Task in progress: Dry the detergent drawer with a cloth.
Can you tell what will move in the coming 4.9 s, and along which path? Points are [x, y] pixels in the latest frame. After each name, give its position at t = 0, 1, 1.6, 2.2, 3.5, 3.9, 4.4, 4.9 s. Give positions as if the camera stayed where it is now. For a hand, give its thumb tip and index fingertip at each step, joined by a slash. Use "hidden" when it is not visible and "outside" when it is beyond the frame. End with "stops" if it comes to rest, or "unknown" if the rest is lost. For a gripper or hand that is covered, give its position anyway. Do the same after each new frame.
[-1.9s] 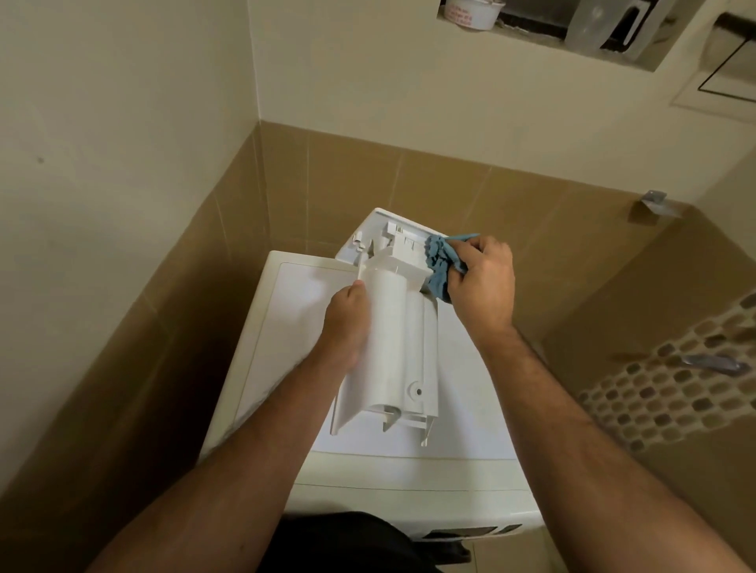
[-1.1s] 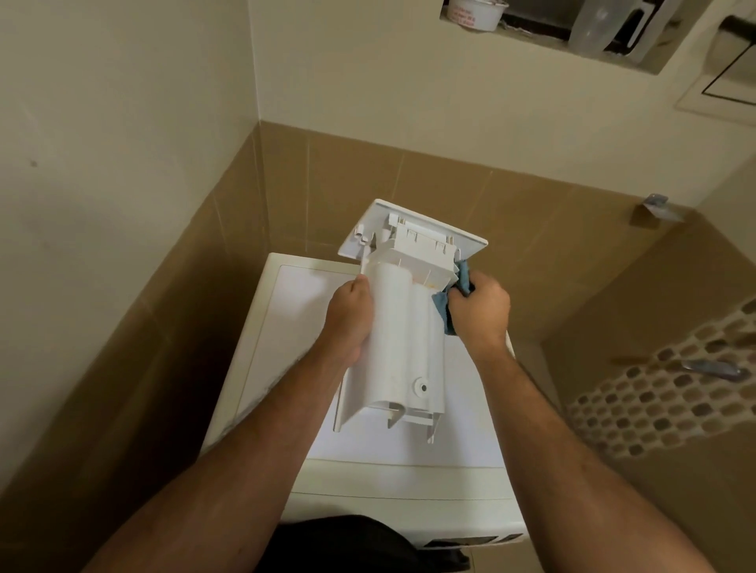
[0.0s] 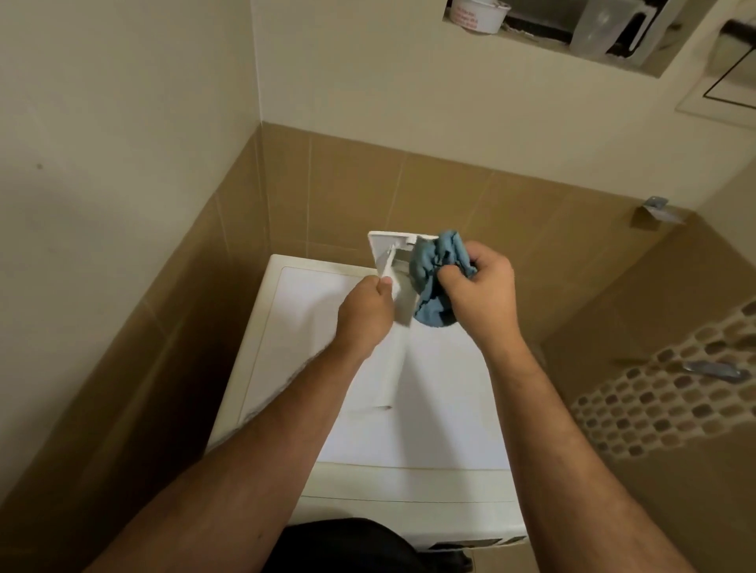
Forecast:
white detergent drawer: [397, 310] [406, 300] [393, 309] [413, 299] [397, 262] [397, 268] [390, 266] [402, 283]
blue cloth: [436, 276] [458, 327] [454, 366] [504, 228] [407, 322] [427, 334] [419, 337] [435, 264]
left hand: [383, 273]/[387, 294] [391, 321]/[387, 330] [334, 266]/[372, 274] [375, 245]/[398, 254] [370, 210]/[383, 218] [387, 210]/[402, 221] [365, 212]/[380, 222] [385, 229]/[393, 248]
right hand: [449, 274]/[448, 278] [456, 286]/[446, 289] [441, 327]/[433, 327] [533, 176]/[531, 195] [411, 351]/[401, 316] [430, 278]/[430, 221] [425, 323]/[410, 279] [441, 233]/[446, 198]

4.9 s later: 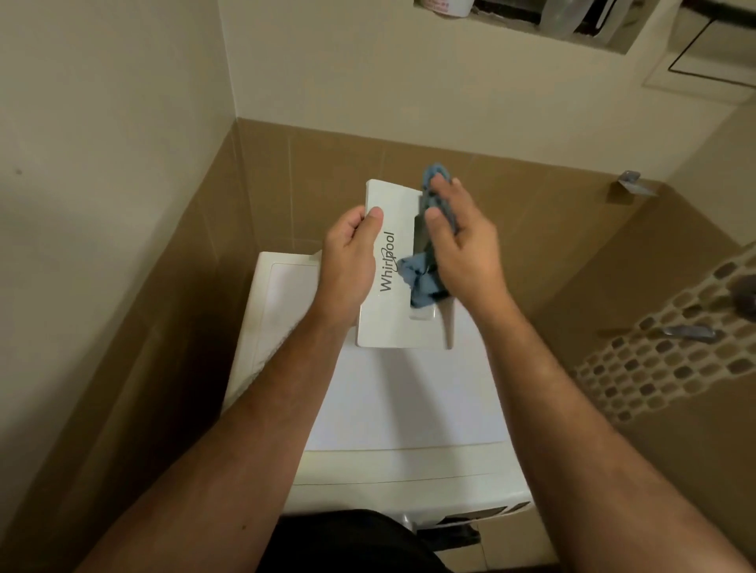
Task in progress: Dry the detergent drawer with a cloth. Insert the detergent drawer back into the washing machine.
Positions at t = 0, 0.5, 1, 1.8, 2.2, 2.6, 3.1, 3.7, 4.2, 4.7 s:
white detergent drawer: [397, 267] [378, 262] [378, 249] [433, 333] [422, 344] [414, 366] [346, 420] [347, 412] [338, 404] [268, 497]
blue cloth: [428, 246] [405, 301] [385, 298] [530, 403] [491, 450] [461, 471] [407, 569] [334, 517] [388, 499] [404, 496]
left hand: [377, 215]/[385, 233] [355, 211]/[368, 223] [344, 207]/[355, 221] [474, 349]/[470, 326] [450, 400]/[453, 384] [420, 395]/[390, 408] [330, 450]/[328, 458] [337, 492]/[352, 472] [337, 474]/[318, 467] outside/[258, 572]
right hand: [432, 215]/[434, 181] [412, 294]/[421, 263] [374, 346]/[359, 316] [508, 363]/[529, 315] [464, 407]/[463, 407] [435, 416]/[445, 435] [378, 508]/[379, 510] [334, 469]/[334, 451] [394, 514]/[376, 490] [407, 494]/[397, 481]

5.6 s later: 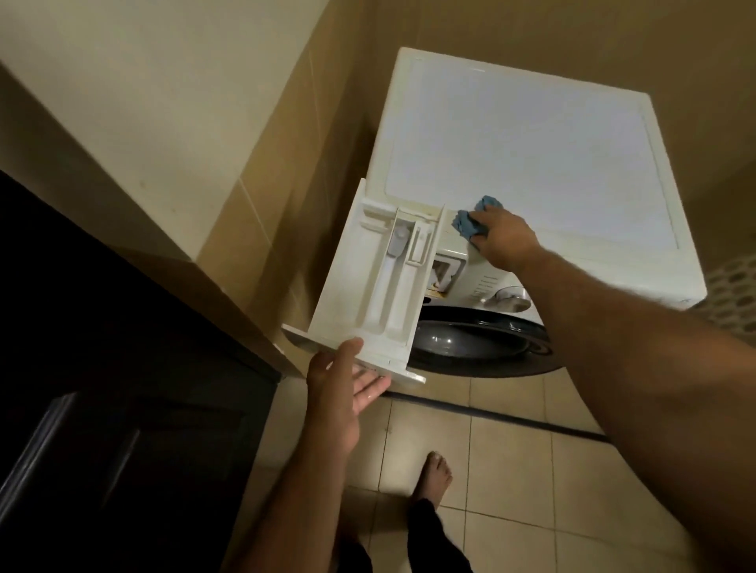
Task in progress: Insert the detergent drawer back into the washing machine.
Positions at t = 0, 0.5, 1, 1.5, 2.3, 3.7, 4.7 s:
white detergent drawer: [376, 286] [381, 334] [391, 338] [386, 332] [398, 306] [407, 267] [407, 268]
left hand: [367, 343]/[353, 340] [370, 394]/[363, 388] [383, 389]/[373, 384] [378, 376]/[368, 374] [399, 318]/[381, 325] [387, 249]/[403, 266] [408, 237]/[410, 246]

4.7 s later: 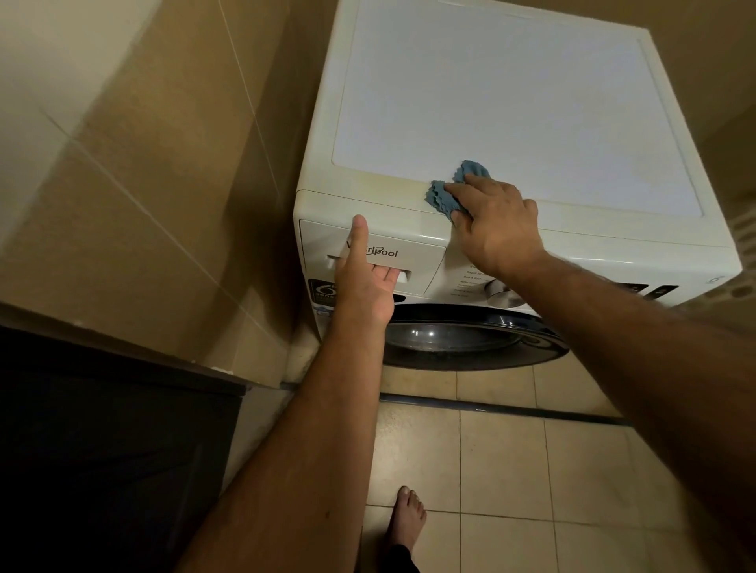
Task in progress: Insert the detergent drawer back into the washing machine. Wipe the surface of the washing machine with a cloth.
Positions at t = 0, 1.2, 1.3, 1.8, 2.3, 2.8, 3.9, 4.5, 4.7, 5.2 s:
white detergent drawer: [371, 260] [365, 318] [365, 318] [366, 312] [371, 264] [377, 262] stops
blue cloth: [455, 190] [453, 190] [452, 189] [453, 189] [454, 188] [442, 222] [671, 85] [520, 124] [480, 164] [476, 146]
left hand: [367, 219]/[373, 231] [312, 359]/[351, 351] [314, 359]/[349, 353] [331, 351]/[356, 340] [342, 251]/[368, 262] [349, 210]/[356, 229] outside [457, 94]/[485, 137] [480, 153]/[465, 161] [475, 125]/[466, 111]
right hand: [456, 209]/[451, 181] [458, 206]/[452, 183] [456, 206]/[451, 182] [457, 206]/[452, 182] [455, 209]/[450, 180] [451, 228]/[440, 223] outside/[688, 10] outside/[523, 26] [466, 43]/[449, 72] [521, 144]/[420, 103]

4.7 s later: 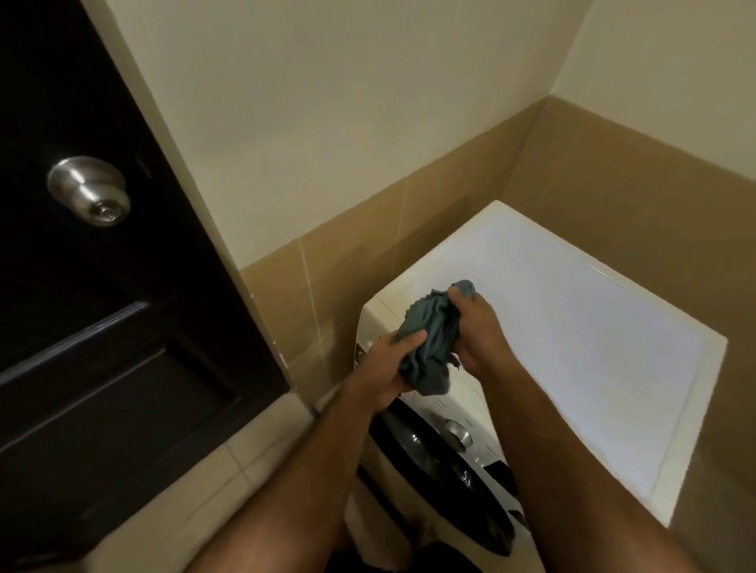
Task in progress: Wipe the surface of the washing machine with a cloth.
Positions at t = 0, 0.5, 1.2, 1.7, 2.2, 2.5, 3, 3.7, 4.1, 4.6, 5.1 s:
blue cloth: [430, 338] [416, 328] [424, 355] [407, 325] [399, 338] [384, 317] [388, 326] [374, 318] [375, 307] [394, 345] [397, 357]
left hand: [425, 333]/[433, 333] [418, 320]/[422, 313] [411, 340]/[408, 335] [361, 358]/[359, 356] [385, 368]/[372, 357] [383, 369]/[372, 356] [406, 371]/[382, 357] [417, 377]/[381, 363] [394, 380]/[372, 369] [364, 401]/[361, 387] [367, 400]/[363, 385]
right hand: [448, 287]/[438, 293] [424, 337]/[411, 298] [421, 327]/[414, 319] [403, 291]/[401, 272] [392, 351]/[385, 313] [370, 326]/[369, 288] [376, 333]/[382, 292] [366, 335]/[362, 287] [354, 336]/[359, 312] [383, 393]/[357, 370] [379, 380]/[355, 356]

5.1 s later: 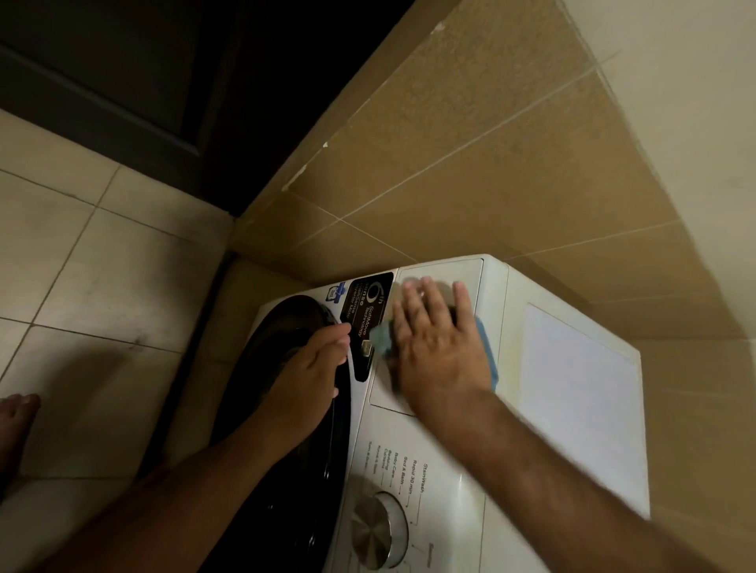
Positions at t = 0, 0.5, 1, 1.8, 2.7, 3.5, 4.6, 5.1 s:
blue cloth: [437, 352] [425, 353] [452, 401] [421, 348] [449, 420] [518, 314] [570, 318] [574, 321]
left hand: [334, 338]/[355, 319] [326, 328]/[346, 309] [342, 339]/[363, 323] [329, 339]/[344, 326] [402, 372]/[410, 359] [502, 293]/[519, 292] [600, 269]/[610, 275] [593, 283]/[598, 284]
right hand: [381, 341]/[395, 281] [342, 377]/[362, 297] [375, 446]/[369, 381] [346, 368]/[357, 307] [403, 441]/[475, 374] [493, 286]/[543, 283] [560, 283]/[583, 299] [567, 299]/[584, 299]

